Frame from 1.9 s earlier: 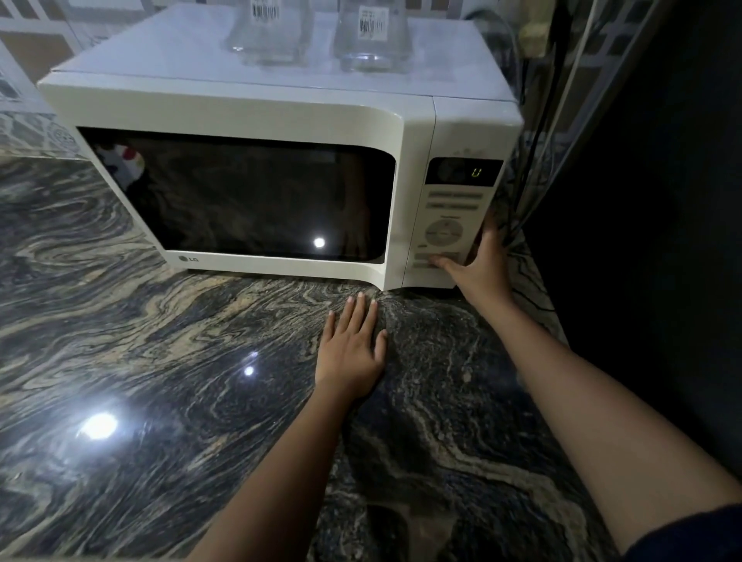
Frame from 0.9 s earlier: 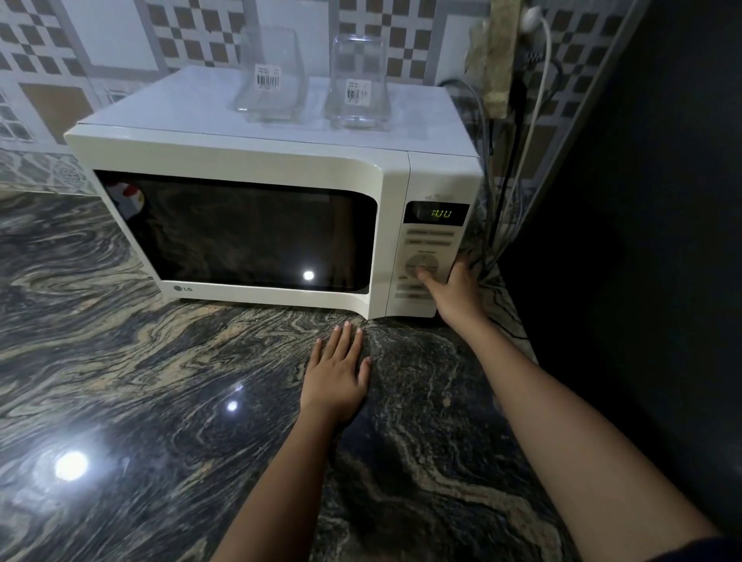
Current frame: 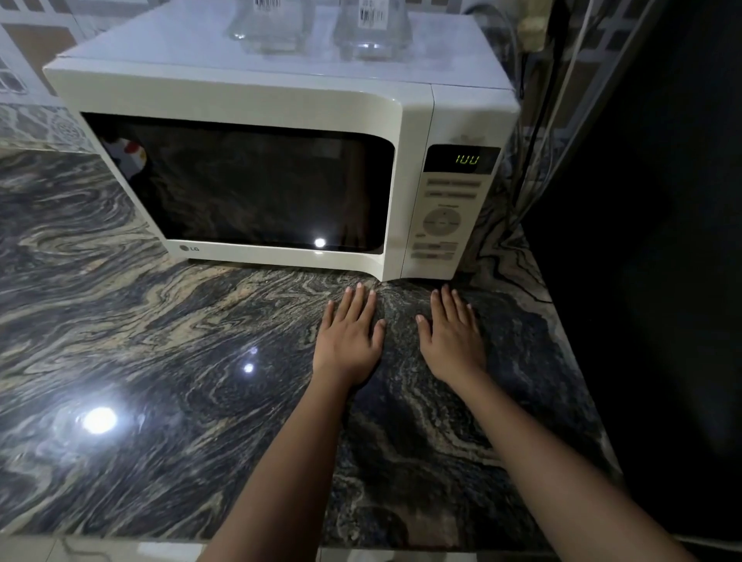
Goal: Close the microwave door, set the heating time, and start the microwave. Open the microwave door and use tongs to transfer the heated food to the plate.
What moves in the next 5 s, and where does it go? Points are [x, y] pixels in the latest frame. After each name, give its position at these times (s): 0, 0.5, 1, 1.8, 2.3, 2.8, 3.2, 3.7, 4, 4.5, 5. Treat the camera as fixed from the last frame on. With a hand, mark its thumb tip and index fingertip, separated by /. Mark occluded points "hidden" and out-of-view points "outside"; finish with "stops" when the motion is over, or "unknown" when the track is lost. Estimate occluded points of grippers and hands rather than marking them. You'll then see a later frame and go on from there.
white microwave door with dark window: [253, 185] [253, 185] [253, 185] [253, 185] [253, 185] [253, 185] [255, 184] [261, 189] [251, 208] [233, 226] [67, 306]
left hand: [380, 317]/[371, 284] [380, 317]/[371, 284] [381, 317]/[372, 285] [382, 317]/[372, 283] [382, 318]/[372, 286] [387, 204]/[392, 208] [401, 182]/[404, 208] [397, 182]/[398, 209] [384, 236]/[376, 266] [356, 273]/[368, 291] [102, 483]/[110, 445]
right hand: [420, 314]/[438, 286] [421, 315]/[438, 286] [420, 319]/[438, 289] [432, 256]/[460, 244] [439, 239]/[463, 236] [470, 91]/[485, 56] [450, 103]/[444, 86] [448, 103]/[445, 72] [452, 102]/[449, 71] [381, 144]/[367, 145] [11, 306]/[23, 253]

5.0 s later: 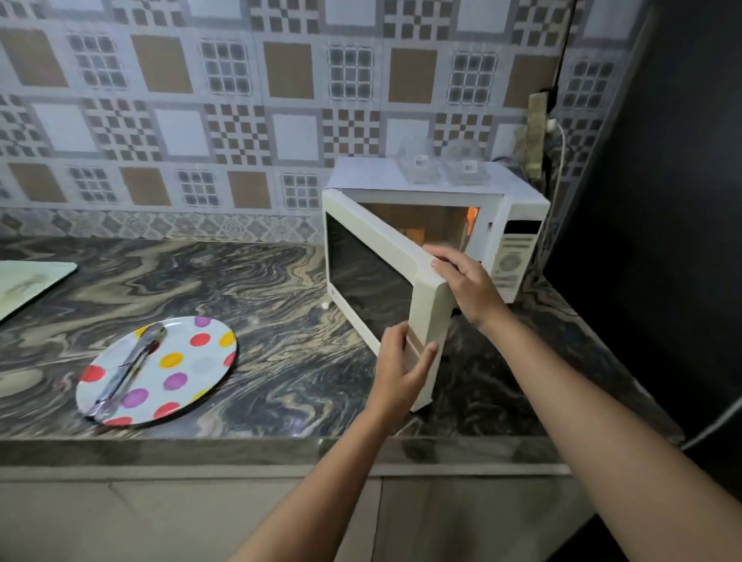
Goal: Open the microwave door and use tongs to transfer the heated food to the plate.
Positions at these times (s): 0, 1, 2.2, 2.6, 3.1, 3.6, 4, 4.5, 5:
white microwave door with dark window: [373, 287] [293, 299] [296, 292] stops
white polka-dot plate: [160, 369] [160, 369] [179, 372] [183, 376] [174, 376] [142, 412] [108, 506] outside [413, 520]
left hand: [434, 341]/[423, 334] [245, 353]/[250, 342] [84, 368]/[79, 362] [102, 372]/[105, 363] [94, 370]/[84, 353] [25, 421]/[24, 396] outside outside [311, 517]/[307, 479]
right hand: [431, 259]/[418, 247] [245, 306]/[244, 281] [226, 350]/[251, 338] [231, 358]/[233, 358] [220, 357]/[236, 340] [206, 383]/[219, 362] [200, 458]/[213, 429] [314, 529]/[319, 491] [514, 511]/[508, 480]

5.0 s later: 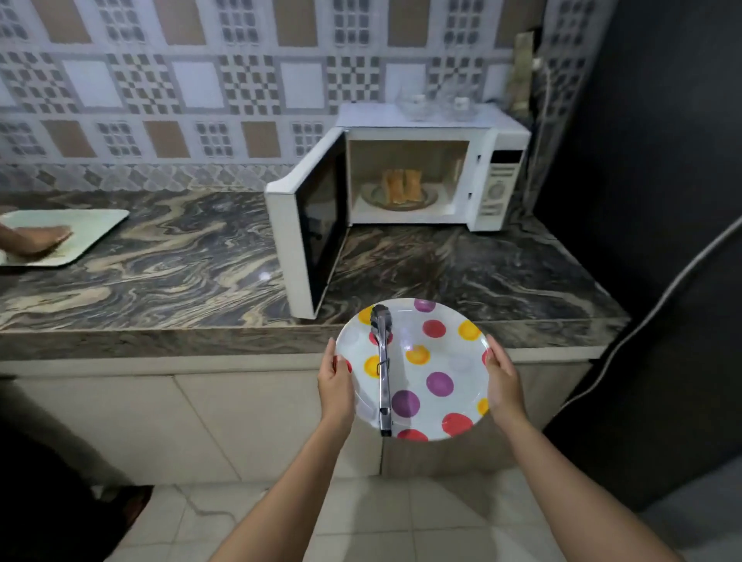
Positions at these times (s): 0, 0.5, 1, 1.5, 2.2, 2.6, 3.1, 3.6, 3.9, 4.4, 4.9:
white polka-dot plate: [414, 369] [452, 288] [448, 271] [449, 272] [457, 275] [461, 267] stops
metal tongs: [384, 369] [384, 369] [384, 369] [384, 369] [384, 369] [448, 249] [436, 212] [430, 205] [426, 192] [427, 176] [413, 172]
left hand: [340, 357]/[334, 339] [397, 272]/[399, 260] [402, 257]/[398, 251] [405, 268]/[400, 261] [419, 279]/[415, 284] [426, 265]/[423, 271] [412, 212]/[422, 218] [403, 207]/[407, 207] [405, 199]/[411, 197] [388, 231]/[388, 235] [388, 250]/[380, 238]
right hand: [487, 352]/[484, 338] [515, 275]/[512, 268] [501, 259]/[498, 262] [496, 257]/[495, 261] [479, 249]/[481, 247] [439, 265]/[444, 264] [427, 238]/[430, 239] [424, 246]/[431, 239] [424, 220]/[421, 233] [425, 210]/[432, 217] [405, 203]/[423, 198]

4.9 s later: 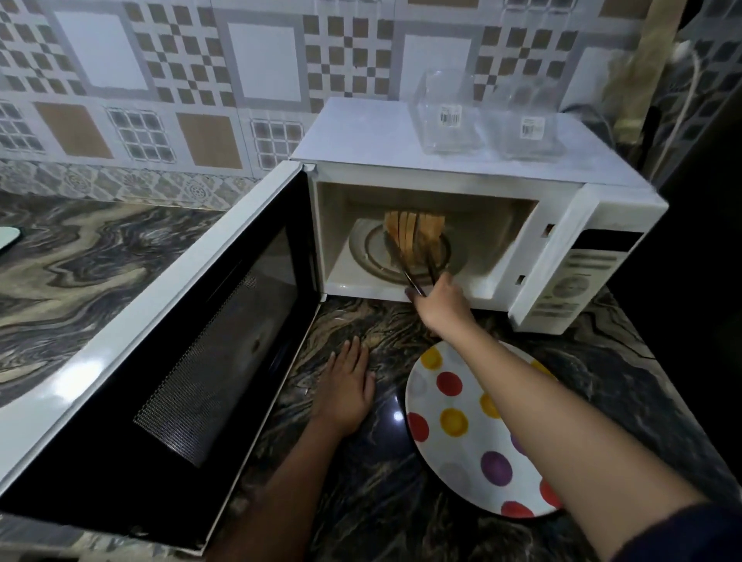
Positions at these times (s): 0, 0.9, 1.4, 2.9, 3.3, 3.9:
metal tongs: [422, 276] [407, 254] [413, 259] [568, 455] [572, 443] [456, 310]
stack of bread slices: [400, 234] [402, 232] [404, 234] [555, 414] stops
left hand: [373, 366]/[364, 335] [373, 370]/[363, 334] [372, 367]/[363, 334] [379, 450]/[365, 410] [383, 455]/[367, 409] [383, 404]/[373, 365]
right hand: [409, 288]/[441, 276] [418, 256]/[415, 264] [411, 269]/[425, 271] [563, 479]/[598, 485] [561, 458]/[612, 448] [438, 318]/[474, 322]

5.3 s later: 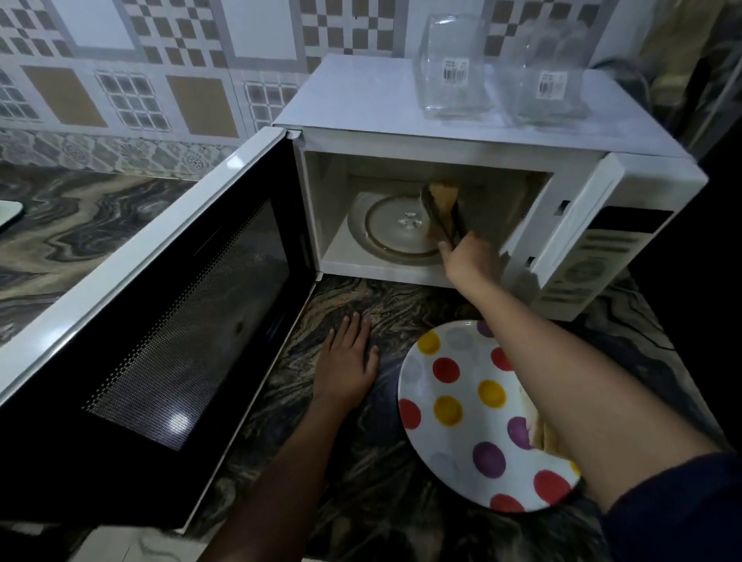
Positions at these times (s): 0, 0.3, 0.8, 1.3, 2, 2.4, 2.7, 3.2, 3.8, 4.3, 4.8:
metal tongs: [448, 229] [468, 260] [485, 393] [518, 439] [539, 463] [579, 497] outside outside outside outside [443, 419]
stack of bread slices: [441, 209] [460, 229] [481, 347] [506, 385] [508, 391] stops
left hand: [375, 344]/[365, 311] [370, 379]/[361, 342] [356, 424]/[355, 374] [356, 427]/[349, 385] [367, 467]/[351, 422] [384, 520]/[360, 468] [507, 526]/[493, 494] [493, 516]/[512, 517] [426, 513]/[444, 507] [451, 472]/[441, 473] [363, 398]/[375, 392]
right hand: [446, 240]/[465, 245] [460, 273]/[482, 275] [484, 408]/[514, 398] [514, 460]/[543, 454] [531, 483]/[565, 467] [576, 520]/[606, 500] outside outside outside [483, 548]/[475, 514] [435, 418]/[452, 446]

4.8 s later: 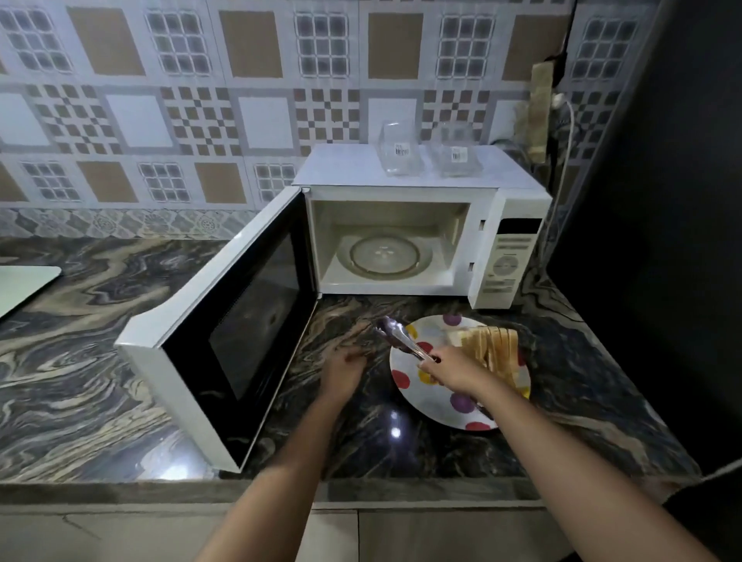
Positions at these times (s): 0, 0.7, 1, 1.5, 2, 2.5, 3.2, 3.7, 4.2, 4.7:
white polka-dot plate: [459, 371] [459, 371] [459, 371] [459, 371] [460, 371] [456, 369] [434, 467] outside outside outside
metal tongs: [422, 355] [428, 356] [430, 357] [433, 368] stops
left hand: [366, 361]/[374, 358] [364, 376]/[358, 363] [365, 378]/[358, 364] [370, 373]/[356, 356] [410, 372]/[402, 365] [404, 365]/[390, 350] [353, 474]/[335, 440] outside outside outside
right hand: [418, 362]/[431, 374] [440, 357]/[445, 357] [439, 345]/[442, 343] [475, 292]/[475, 300] [520, 354]/[518, 352] [517, 347]/[511, 336] [512, 427]/[502, 409] outside outside/[82, 549] [74, 419]/[80, 401]

